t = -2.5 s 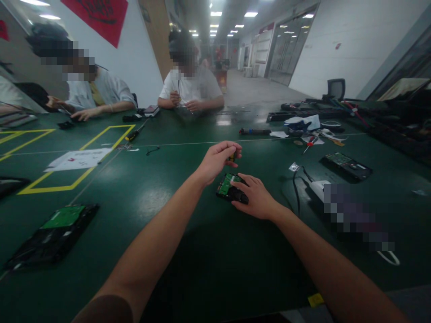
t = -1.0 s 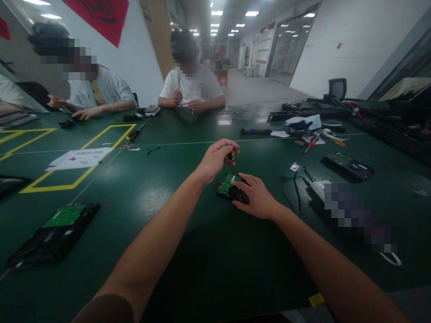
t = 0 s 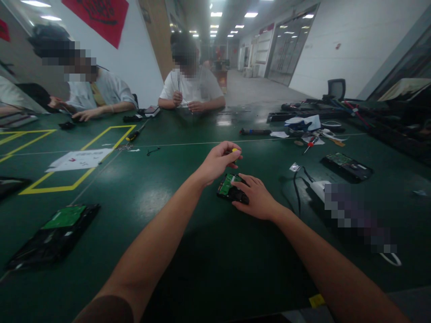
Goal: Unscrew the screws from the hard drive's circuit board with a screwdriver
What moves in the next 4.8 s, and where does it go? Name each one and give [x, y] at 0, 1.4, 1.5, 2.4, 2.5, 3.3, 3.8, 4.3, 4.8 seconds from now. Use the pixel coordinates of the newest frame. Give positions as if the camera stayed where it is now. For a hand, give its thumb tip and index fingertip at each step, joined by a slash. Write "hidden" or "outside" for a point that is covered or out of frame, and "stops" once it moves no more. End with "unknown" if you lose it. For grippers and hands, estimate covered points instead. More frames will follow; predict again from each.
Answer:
left hand: [242, 152]/[241, 151] [236, 147]/[240, 146] [235, 146]/[241, 146] [235, 153]/[237, 141] [239, 156]/[234, 143] [237, 155]/[233, 141] [231, 152]/[236, 141] [236, 153]/[234, 144] [236, 154]/[236, 139]

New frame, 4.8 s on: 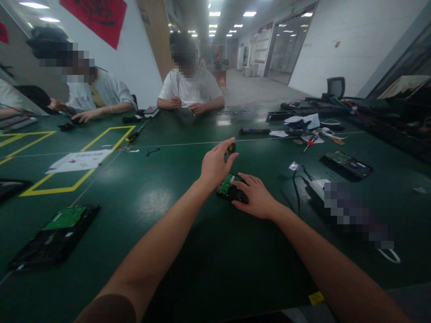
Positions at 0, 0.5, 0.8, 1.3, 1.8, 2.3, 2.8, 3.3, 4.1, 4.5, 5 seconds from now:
left hand: [235, 154]/[234, 139] [231, 151]/[234, 141] [230, 150]/[235, 139] [230, 150]/[225, 141] [231, 150]/[230, 142] [230, 150]/[230, 140] [229, 151]/[229, 141] [230, 151]/[231, 141] [234, 153]/[236, 139] [235, 152]/[233, 145] [233, 149]/[235, 141]

